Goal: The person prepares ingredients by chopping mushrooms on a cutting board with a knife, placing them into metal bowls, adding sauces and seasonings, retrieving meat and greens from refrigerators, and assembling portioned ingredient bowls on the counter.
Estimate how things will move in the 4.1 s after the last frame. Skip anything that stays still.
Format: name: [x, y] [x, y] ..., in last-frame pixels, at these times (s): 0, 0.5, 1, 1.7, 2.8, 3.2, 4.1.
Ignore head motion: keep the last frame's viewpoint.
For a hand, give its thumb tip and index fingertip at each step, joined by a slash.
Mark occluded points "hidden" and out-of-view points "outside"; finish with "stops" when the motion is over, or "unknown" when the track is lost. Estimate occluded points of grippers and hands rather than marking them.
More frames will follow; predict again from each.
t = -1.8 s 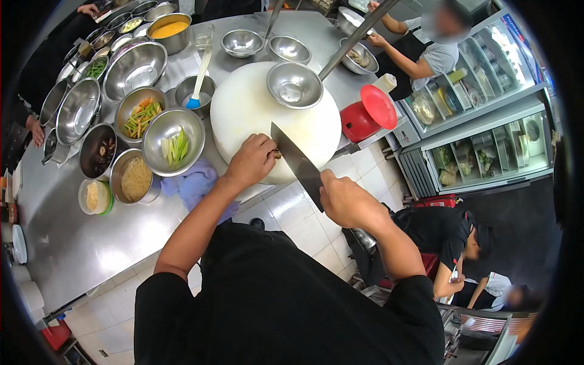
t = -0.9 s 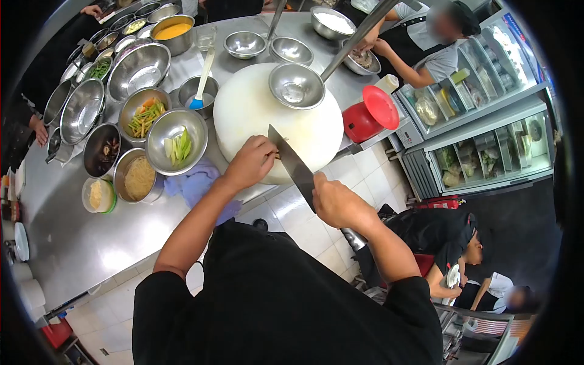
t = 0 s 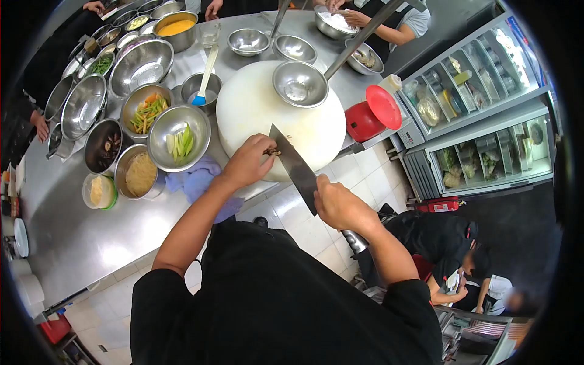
mushroom pieces: [273, 152] [277, 153] [283, 145] stops
left hand: [272, 156]/[274, 151] [271, 154]/[273, 149] [268, 157]/[270, 153] [266, 155]/[266, 151] [259, 158]/[263, 155] [265, 150]/[267, 148] [262, 152]/[262, 151]

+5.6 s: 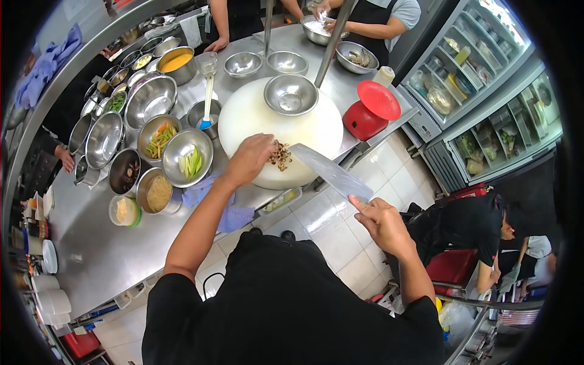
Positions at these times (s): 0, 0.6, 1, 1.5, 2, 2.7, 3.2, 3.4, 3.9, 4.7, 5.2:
steel cleaver: [336, 174] [333, 168] [322, 161] [317, 167] [300, 169] [299, 160] [282, 166] [274, 166] [277, 166] [276, 168] [286, 160]
mushroom pieces: [280, 156] [280, 157] [280, 157] [280, 157] [271, 156] [272, 157] [273, 151] [278, 151] [261, 154] [275, 150] [267, 157]
left hand: [273, 152]/[274, 141] [260, 155]/[260, 151] [262, 155]/[260, 152] [268, 155]/[263, 154] [257, 163]/[256, 157] [259, 160]/[258, 149] [254, 156]/[254, 155] stops
right hand: [360, 218]/[354, 198] [359, 214]/[356, 192] [349, 203]/[344, 182] [343, 194]/[335, 175] [331, 194]/[321, 175] [328, 184]/[316, 166] [310, 189]/[312, 180] [301, 188]/[307, 183] [304, 184]/[311, 182] [301, 183]/[309, 182] [311, 174]/[320, 176]

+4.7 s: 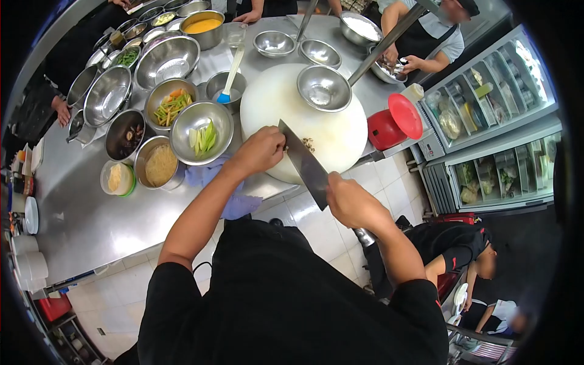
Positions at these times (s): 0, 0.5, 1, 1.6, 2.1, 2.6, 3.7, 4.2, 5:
steel cleaver: [307, 166] [318, 161] [307, 168] [334, 164] [355, 178] [338, 173] [384, 141] [382, 134] [308, 110]
mushroom pieces: [305, 145] [296, 151] [306, 146] [305, 156] [308, 159] [315, 148] [328, 98] [315, 95] [205, 271]
small steel bowl: [324, 88] [324, 88] [324, 88] [324, 88] [324, 88] [324, 88] [324, 88] [313, 89] [203, 268]
left hand: [280, 150]/[279, 145] [282, 149]/[281, 145] [277, 146]/[276, 144] [279, 134]/[284, 123] [314, 154]/[312, 132] [331, 152]/[316, 131] [341, 82]/[333, 81] [302, 85]/[294, 89] [190, 303]/[187, 292]
right hand: [331, 189]/[337, 188] [344, 182]/[351, 185] [332, 187]/[337, 188] [359, 209]/[352, 185] [381, 219]/[375, 200] [359, 202]/[359, 201] [401, 170]/[398, 169] [400, 163]/[398, 165] [331, 146]/[329, 133]

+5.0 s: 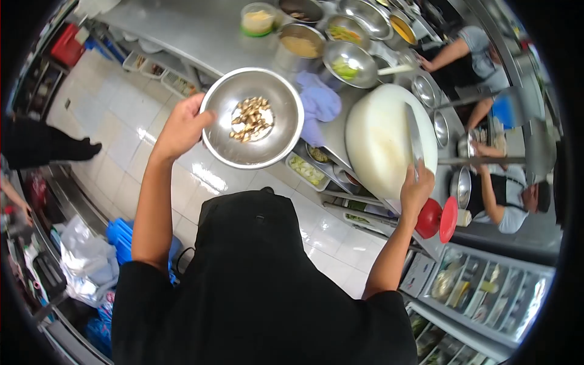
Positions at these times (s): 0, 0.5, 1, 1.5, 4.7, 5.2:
mushroom pieces: [251, 120] [184, 203] [209, 184] [257, 145] hidden hidden
small steel bowl: [251, 118] [185, 204] [212, 185] [263, 146] hidden hidden
left hand: [214, 114]/[223, 108] [171, 214]/[172, 210] [199, 193]/[200, 190] [249, 151]/[247, 153] unknown
right hand: [410, 168]/[417, 160] [291, 150]/[294, 149] [298, 111]/[305, 103] [300, 113]/[307, 105] unknown

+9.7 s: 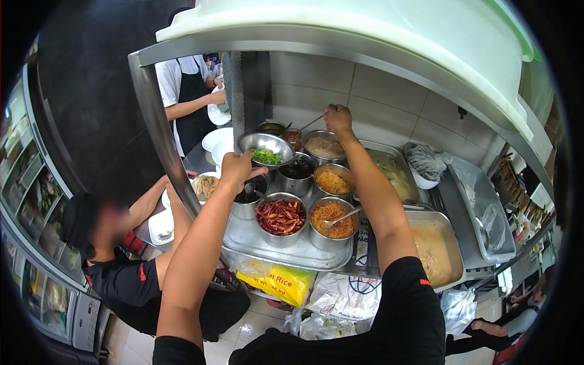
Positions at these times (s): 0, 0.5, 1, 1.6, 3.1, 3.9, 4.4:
mushroom pieces: hidden hidden hidden hidden hidden [243, 197] [214, 245]
small steel bowl: [266, 150] [267, 148] [268, 148] [258, 155] [261, 156] [247, 176] [214, 222]
chopped green vegetables: [266, 156] [266, 154] [269, 154] [260, 163] [263, 164] [250, 186] [218, 229]
long metal spoon: [312, 122] [315, 121] [300, 118] [284, 131] [292, 132] [311, 120] [300, 125]
left hand: [251, 151]/[252, 159] [252, 150]/[254, 157] [252, 153]/[254, 158] [242, 162]/[247, 167] [243, 165]/[249, 169] [219, 186]/[229, 190] [183, 237]/[193, 237]
right hand: [329, 105]/[326, 111] [337, 107]/[333, 112] [331, 101]/[326, 106] [303, 104]/[300, 115] [322, 114]/[316, 120] [336, 104]/[331, 109] [306, 101]/[308, 114]

